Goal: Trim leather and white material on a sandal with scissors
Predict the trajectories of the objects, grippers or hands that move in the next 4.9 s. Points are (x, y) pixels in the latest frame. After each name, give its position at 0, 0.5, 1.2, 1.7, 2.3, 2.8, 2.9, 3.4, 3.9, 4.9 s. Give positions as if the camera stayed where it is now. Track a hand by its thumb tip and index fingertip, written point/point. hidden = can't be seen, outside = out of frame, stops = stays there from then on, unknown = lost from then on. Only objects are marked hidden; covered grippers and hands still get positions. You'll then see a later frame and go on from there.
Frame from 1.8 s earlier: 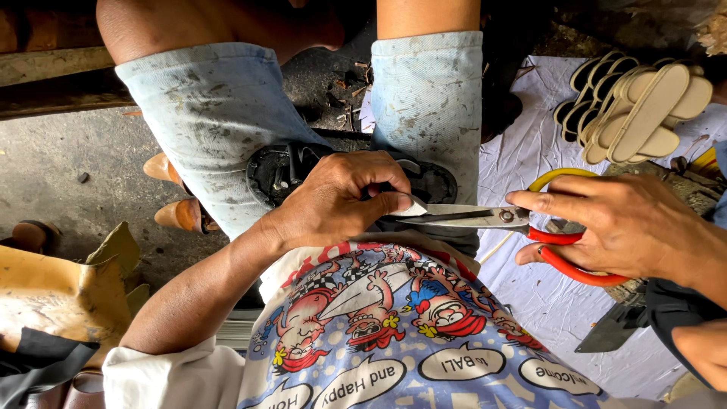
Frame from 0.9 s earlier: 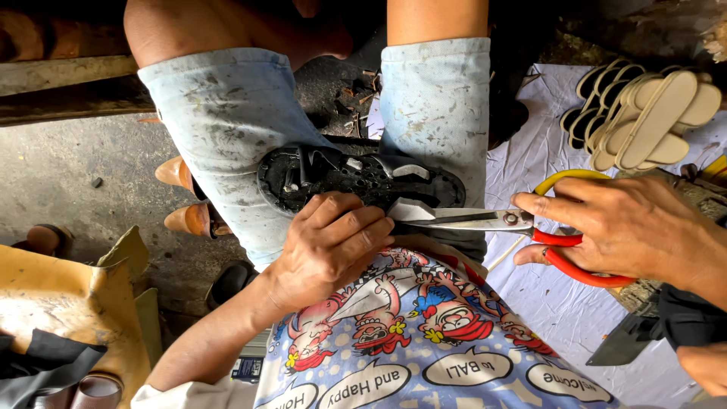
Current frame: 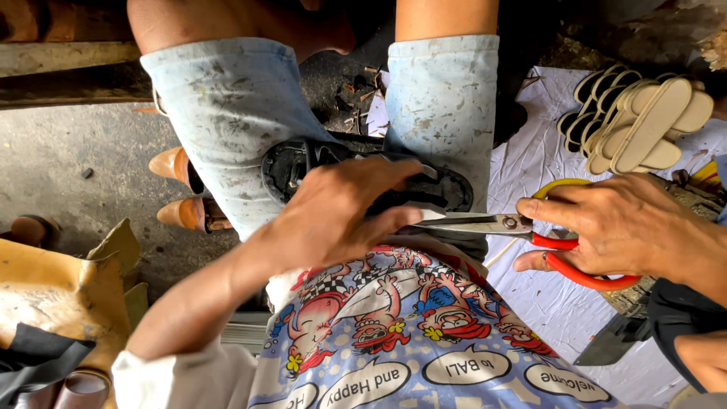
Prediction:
scissors with red and yellow handles: (511, 224) (512, 225) (505, 226) (495, 228) (479, 203) (524, 226) (534, 244) (517, 244) (517, 240) (524, 233)
black leather sandal: (366, 185) (370, 183) (372, 183) (375, 189) (370, 186) (387, 206) (407, 194) (429, 180) (429, 181) (413, 216)
small scrap of white material: (427, 215) (428, 209) (429, 207) (432, 181) hidden hidden hidden hidden hidden hidden
left hand: (412, 215)/(411, 176) (427, 198)/(421, 205) (427, 194)/(419, 204) (420, 181)/(422, 189) (421, 247)/(419, 202) (399, 232)/(382, 161) (419, 221)/(399, 151) (444, 206)/(402, 130) (444, 213)/(398, 134) (396, 259)/(387, 162)
right hand: (521, 270)/(529, 206) (536, 255)/(527, 211) (515, 268)/(524, 209) (499, 256)/(514, 205) (459, 220)/(465, 185) (522, 254)/(492, 226) (567, 273)/(501, 247) (561, 266)/(497, 271) (562, 253)/(496, 271) (499, 277)/(550, 217)

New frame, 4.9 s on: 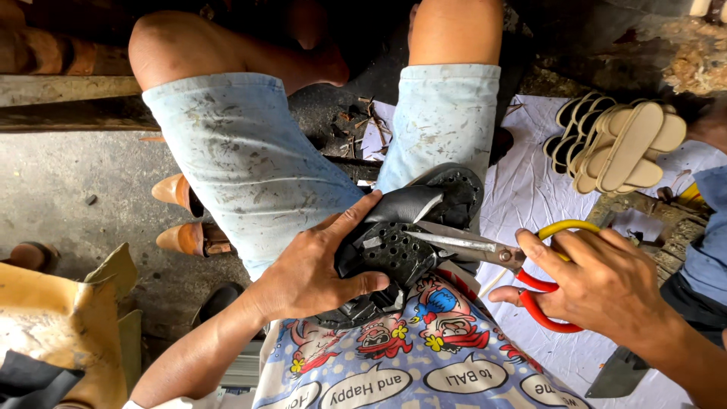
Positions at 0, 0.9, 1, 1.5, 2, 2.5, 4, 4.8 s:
scissors with red and yellow handles: (505, 256) (504, 248) (506, 248) (500, 207) (487, 207) (481, 215) (446, 217) (474, 218)
black leather sandal: (400, 241) (404, 243) (406, 241) (392, 217) (387, 213) (378, 218) (366, 198) (381, 211)
left hand: (385, 283)/(374, 192) (390, 283)/(379, 192) (388, 281)/(378, 189) (366, 257)/(385, 186) (354, 208)/(356, 198) (272, 157)/(263, 128) (425, 229)/(430, 222) (400, 243)/(385, 174)
right hand: (485, 300)/(528, 240) (489, 277)/(540, 229) (502, 267)/(544, 232) (480, 246)/(496, 191) (458, 225)/(479, 189) (453, 233)/(478, 197) (430, 236)/(455, 202) (452, 229)/(471, 200)

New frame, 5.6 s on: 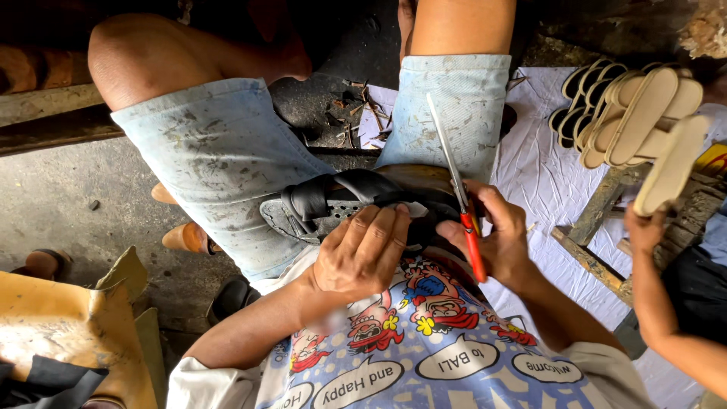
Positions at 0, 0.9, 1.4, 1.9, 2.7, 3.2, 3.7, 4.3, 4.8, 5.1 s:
scissors with red and yellow handles: (462, 202) (532, 251) (511, 236) (512, 235) (495, 234) (488, 234) (474, 235) (475, 235) (467, 235) (501, 244)
black leather sandal: (363, 202) (353, 209) (350, 210) (349, 211) (353, 205) stops
left hand: (403, 222)/(408, 219) (395, 235)/(406, 219) (393, 237)/(407, 222) (395, 240)/(407, 229) (400, 250)/(403, 236) (398, 245)/(399, 239) (400, 247)/(401, 241) (397, 257)/(398, 251) (398, 259)/(399, 251) (377, 257)/(380, 258)
right hand: (448, 222)/(465, 187) (564, 274)/(520, 270) (536, 252)/(502, 256) (533, 253)/(517, 261) (522, 246)/(503, 269) (521, 242)/(490, 269) (503, 240)/(480, 269) (499, 246)/(481, 270) (492, 249)/(480, 270) (511, 286)/(492, 270)

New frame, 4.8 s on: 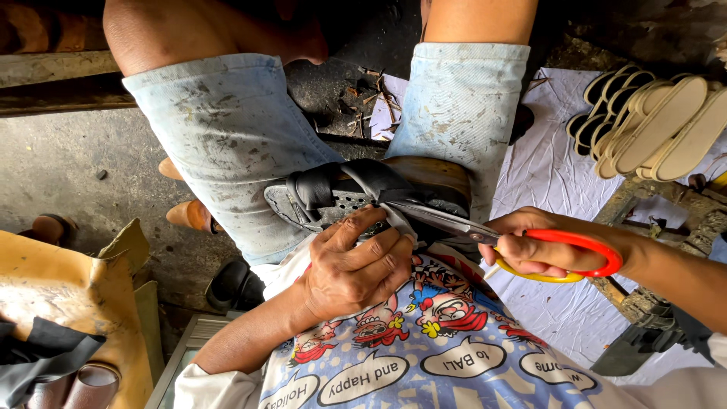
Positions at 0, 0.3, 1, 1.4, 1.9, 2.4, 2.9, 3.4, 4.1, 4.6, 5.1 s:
scissors with red and yellow handles: (479, 233) (512, 245) (481, 176) (483, 169) (506, 164) (576, 147) (488, 230) (481, 211) (472, 208) (472, 205) (517, 222)
black leather sandal: (367, 195) (367, 195) (382, 199) (376, 189) (386, 199) (416, 197) (480, 96) (492, 99) (489, 106) (491, 108) (505, 93)
left hand: (408, 251)/(409, 243) (386, 248)/(390, 249) (400, 210)/(381, 160) (407, 193)/(416, 184) (333, 226)/(331, 161) (329, 187)/(350, 158) (381, 117)/(389, 80) (389, 129)/(393, 89) (380, 131)/(378, 87) (386, 128)/(392, 81) (403, 143)/(403, 82)
right hand: (506, 249)/(489, 270) (520, 288)/(500, 272) (463, 199)/(466, 167) (463, 189)/(468, 160) (484, 184)/(487, 160) (552, 174)/(530, 156) (533, 257)/(463, 253) (530, 227)/(459, 242) (518, 213)/(452, 235) (519, 215)/(453, 233) (497, 273)/(508, 218)

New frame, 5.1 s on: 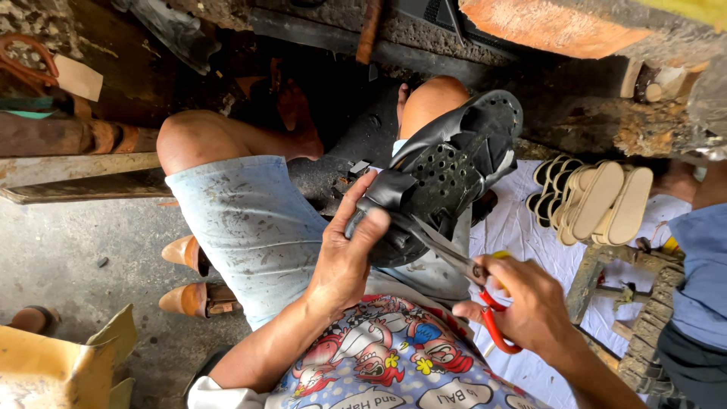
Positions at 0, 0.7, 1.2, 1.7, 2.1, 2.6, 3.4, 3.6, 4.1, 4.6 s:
scissors with red and yellow handles: (475, 273) (492, 252) (487, 253) (511, 232) (498, 235) (486, 242) (446, 250) (444, 249) (452, 269) (461, 257)
black leather sandal: (440, 176) (452, 179) (454, 178) (470, 188) (471, 204) (410, 265) (376, 246) (373, 247) (372, 247) (381, 244)
left hand: (375, 210)/(374, 172) (418, 238)/(394, 174) (419, 237)/(395, 175) (423, 241)/(411, 191) (539, 134)/(508, 75) (373, 213)/(378, 206) (415, 284)/(418, 279) (407, 292)/(415, 288) (411, 288)/(411, 284) (412, 261)/(414, 250)
right hand: (464, 316)/(469, 271) (467, 290)/(506, 245) (470, 288)/(504, 252) (489, 262)/(483, 238) (471, 238)/(479, 230) (462, 260)/(474, 247) (429, 263)/(445, 243) (429, 259)/(445, 241) (428, 273)/(447, 251) (430, 280)/(459, 236)

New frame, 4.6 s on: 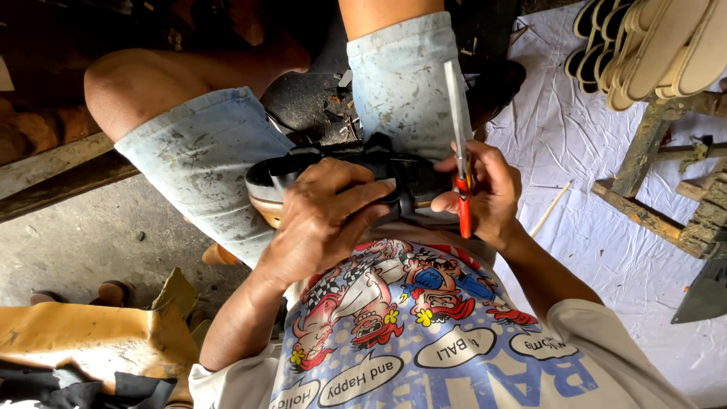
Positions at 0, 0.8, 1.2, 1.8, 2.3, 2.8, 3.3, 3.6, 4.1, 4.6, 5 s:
scissors with red and yellow handles: (462, 176) (459, 187) (459, 193) (448, 171) (440, 156) (447, 182) (495, 198) (512, 207) (497, 210) (490, 208) (488, 210)
left hand: (387, 209)/(388, 193) (394, 232)/(392, 218) (396, 215)/(413, 210) (395, 197)/(395, 192) (405, 238)/(399, 207) (391, 253)/(395, 237) (391, 220)/(407, 190) (387, 203)/(385, 187) (386, 205)/(377, 193) (391, 202)/(379, 193) (391, 196)/(379, 188)
right hand: (427, 213)/(457, 150) (433, 227)/(461, 170) (434, 233)/(461, 173) unknown

